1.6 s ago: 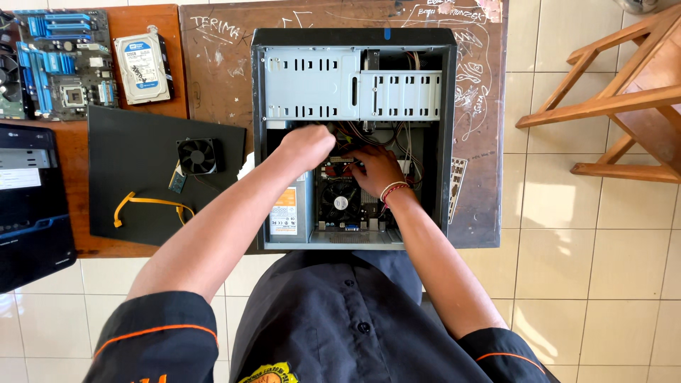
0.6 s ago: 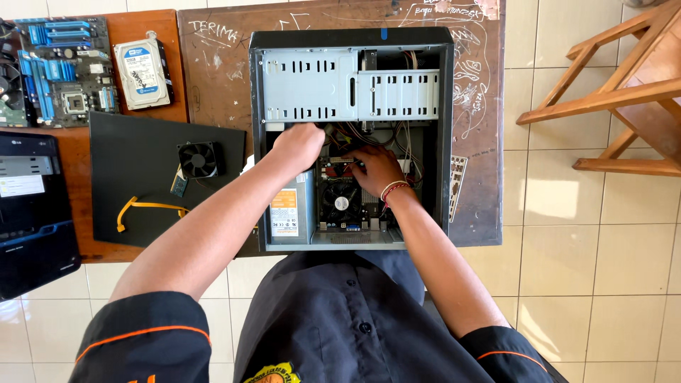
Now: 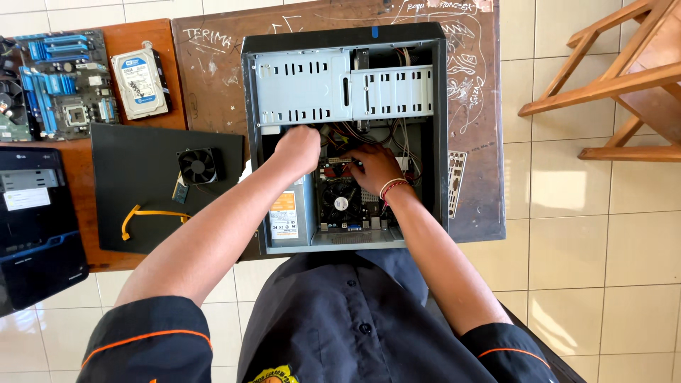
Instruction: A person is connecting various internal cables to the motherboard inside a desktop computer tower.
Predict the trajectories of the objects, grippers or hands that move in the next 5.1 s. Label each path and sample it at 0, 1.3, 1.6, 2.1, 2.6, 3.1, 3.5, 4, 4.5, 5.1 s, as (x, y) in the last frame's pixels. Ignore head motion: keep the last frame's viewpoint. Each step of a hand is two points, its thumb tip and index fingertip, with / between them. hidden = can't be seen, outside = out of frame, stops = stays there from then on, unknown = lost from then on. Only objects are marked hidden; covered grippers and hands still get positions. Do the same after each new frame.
left hand: (309, 156)/(304, 162) (312, 154)/(321, 150) (315, 153)/(313, 146) (302, 156)/(296, 166) (308, 156)/(311, 162) (309, 150)/(308, 151) (308, 152)/(311, 147) (312, 157)/(318, 150) (312, 153)/(315, 138) (313, 154)/(316, 147)
right hand: (349, 164)/(345, 156) (320, 165)/(321, 153) (319, 157)/(316, 154) (313, 159)/(309, 152) (317, 154)/(314, 151) stops

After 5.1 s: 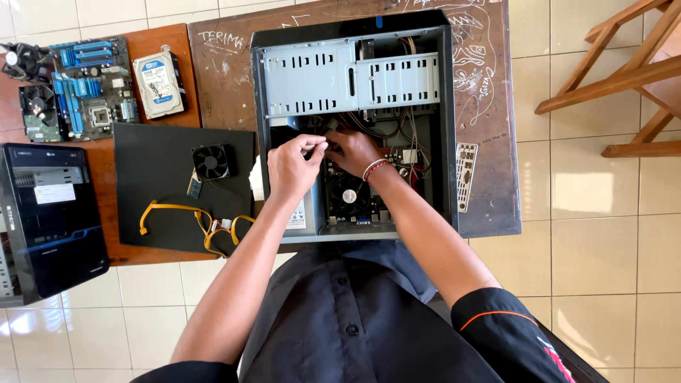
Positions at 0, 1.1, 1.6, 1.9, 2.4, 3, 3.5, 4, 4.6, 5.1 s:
left hand: (322, 147)/(324, 139) (319, 151)/(328, 151) (321, 147)/(322, 147) (325, 150)/(319, 155) (315, 145)/(314, 152) (314, 145)/(312, 156) (311, 148)/(313, 161) (306, 145)/(310, 159) (321, 147)/(312, 158) (303, 150)/(300, 158)
right hand: (325, 152)/(328, 144) (329, 156)/(327, 150) (326, 152)/(326, 145) (331, 155)/(329, 151) (325, 153)/(327, 147) (333, 154)/(333, 150) (332, 154)/(333, 151) (331, 152)/(326, 144) (328, 152)/(329, 143) (322, 169)/(324, 147)

